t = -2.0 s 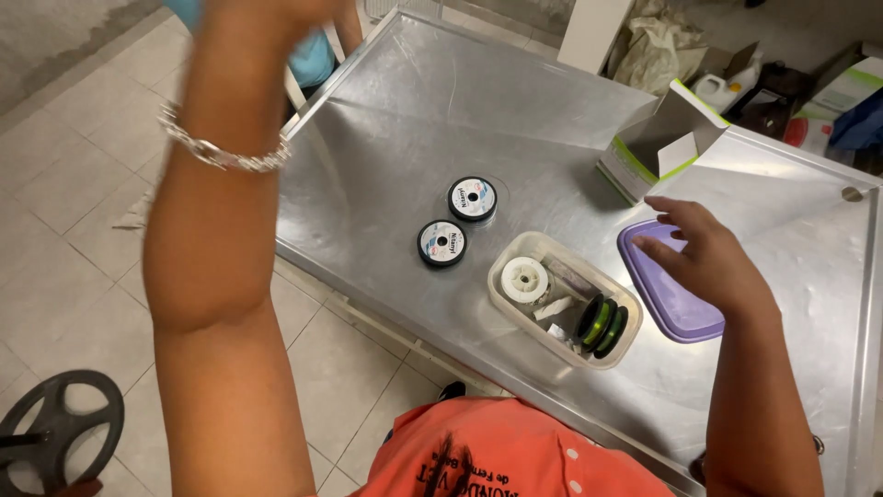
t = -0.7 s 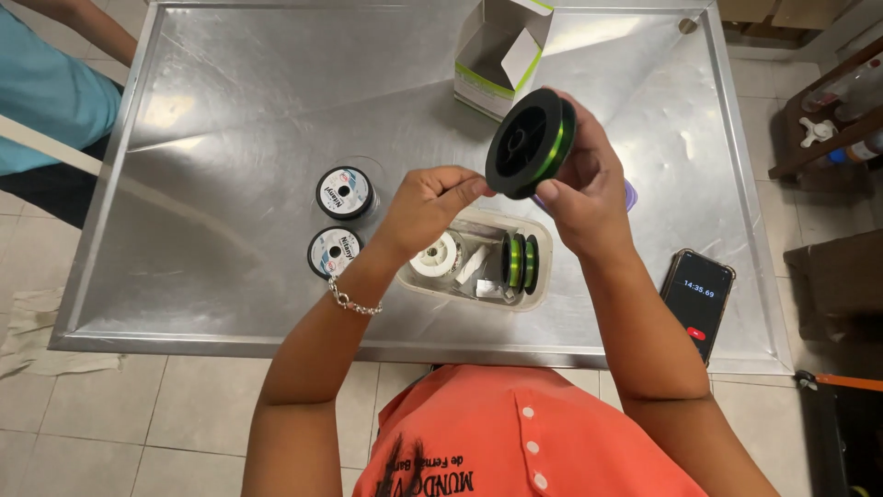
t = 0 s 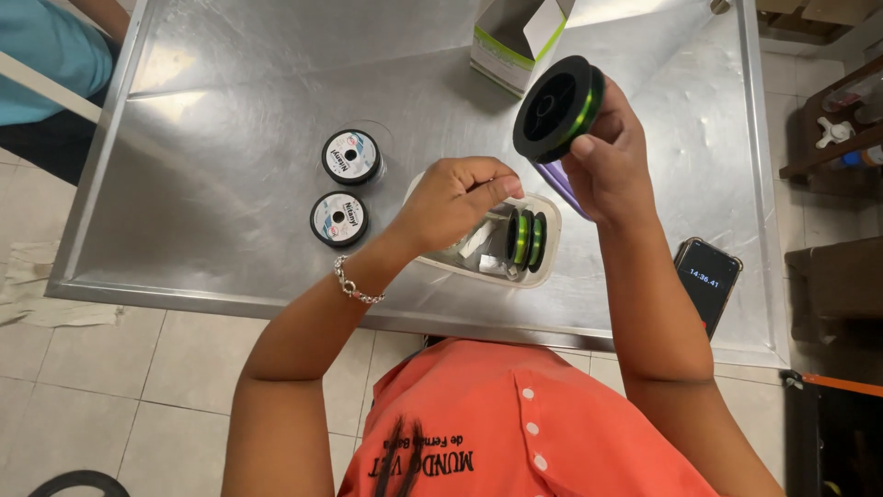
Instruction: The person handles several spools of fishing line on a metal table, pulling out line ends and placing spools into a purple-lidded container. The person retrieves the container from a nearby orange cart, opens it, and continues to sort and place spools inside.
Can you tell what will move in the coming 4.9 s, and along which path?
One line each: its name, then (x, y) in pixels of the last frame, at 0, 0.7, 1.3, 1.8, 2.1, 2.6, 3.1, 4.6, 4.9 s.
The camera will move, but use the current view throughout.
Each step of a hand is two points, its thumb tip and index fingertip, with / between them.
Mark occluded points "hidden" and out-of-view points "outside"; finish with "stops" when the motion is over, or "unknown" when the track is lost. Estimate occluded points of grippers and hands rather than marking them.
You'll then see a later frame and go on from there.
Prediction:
black spool of green fishing line: (559, 109) (552, 116) (564, 159) (539, 126) (552, 134) (534, 170) (529, 174) (529, 148) (531, 150)
left hand: (518, 183)/(519, 202) (526, 188)/(518, 206) (516, 55)/(487, 77) (537, 172)/(515, 191) (511, 183)/(506, 204) (512, 110)/(488, 128) (498, 116)/(500, 133) (510, 211)/(472, 238) (510, 212)/(481, 247)
right hand: (574, 139)/(568, 81) (566, 150)/(566, 72) (610, 185)/(547, 113) (560, 139)/(537, 119) (594, 149)/(549, 110) (576, 180)/(527, 151) (568, 179)/(507, 136) (558, 161)/(521, 108) (558, 163)/(522, 111)

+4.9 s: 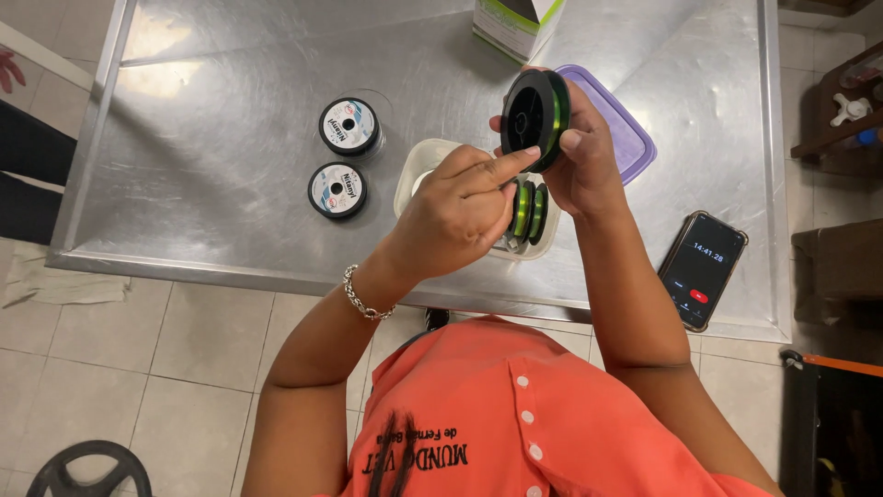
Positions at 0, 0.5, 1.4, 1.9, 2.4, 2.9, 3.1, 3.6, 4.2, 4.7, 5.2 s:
black spool of green fishing line: (535, 120) (527, 127) (528, 124) (518, 138) (562, 108) (400, 110) (338, 132) (336, 182) stops
black fishing line spool with stained label: (521, 210) (521, 210) (521, 210) (521, 210) (521, 210) (521, 210) (521, 210) (521, 210) (521, 215) (472, 165) (425, 146)
left hand: (512, 185)/(482, 221) (520, 162)/(471, 191) (479, 177)/(511, 164) (501, 160)/(478, 178) (369, 161)/(373, 168) (408, 210)/(350, 143) (364, 173)/(351, 151) (316, 183)/(312, 174) (528, 210)/(508, 203) (432, 156)/(452, 160) (386, 147)/(407, 150)
right hand: (563, 133)/(527, 80) (544, 152)/(522, 74) (542, 157)/(527, 76) (538, 168)/(515, 85) (603, 131)/(556, 54) (421, 145)/(434, 73) (357, 165)/(370, 102) (527, 173)/(514, 164) (566, 199)/(556, 181) (548, 199)/(533, 177) (543, 193)/(532, 166)

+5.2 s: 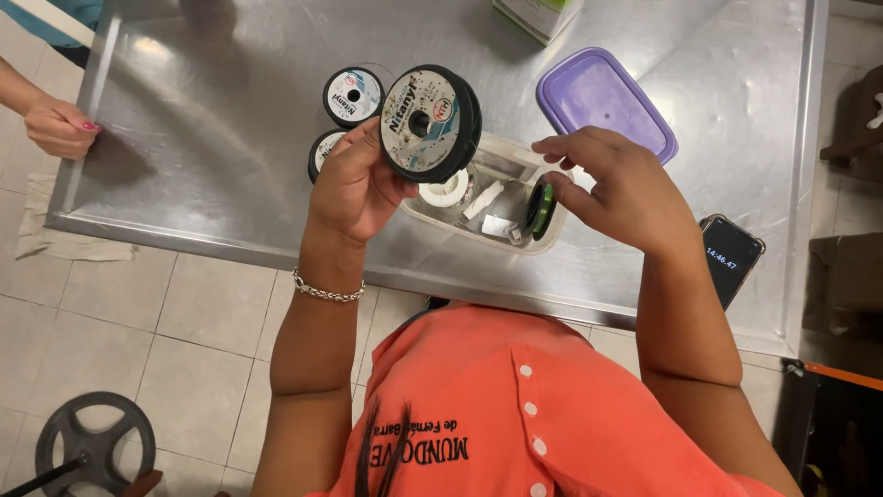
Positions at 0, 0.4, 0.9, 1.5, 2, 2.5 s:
black fishing line spool with stained label: (429, 123) (432, 142) (452, 161) (483, 114) (426, 96) (466, 130)
left hand: (388, 121)/(410, 125) (408, 138)/(427, 118) (406, 138)/(433, 143) (465, 164)/(458, 128) (391, 113)/(411, 102) (437, 130)/(470, 114)
right hand: (551, 181)/(542, 151) (524, 167)/(539, 97) (499, 206)/(494, 94) (484, 139)/(488, 133) (513, 135)/(510, 131) (517, 78)/(505, 87)

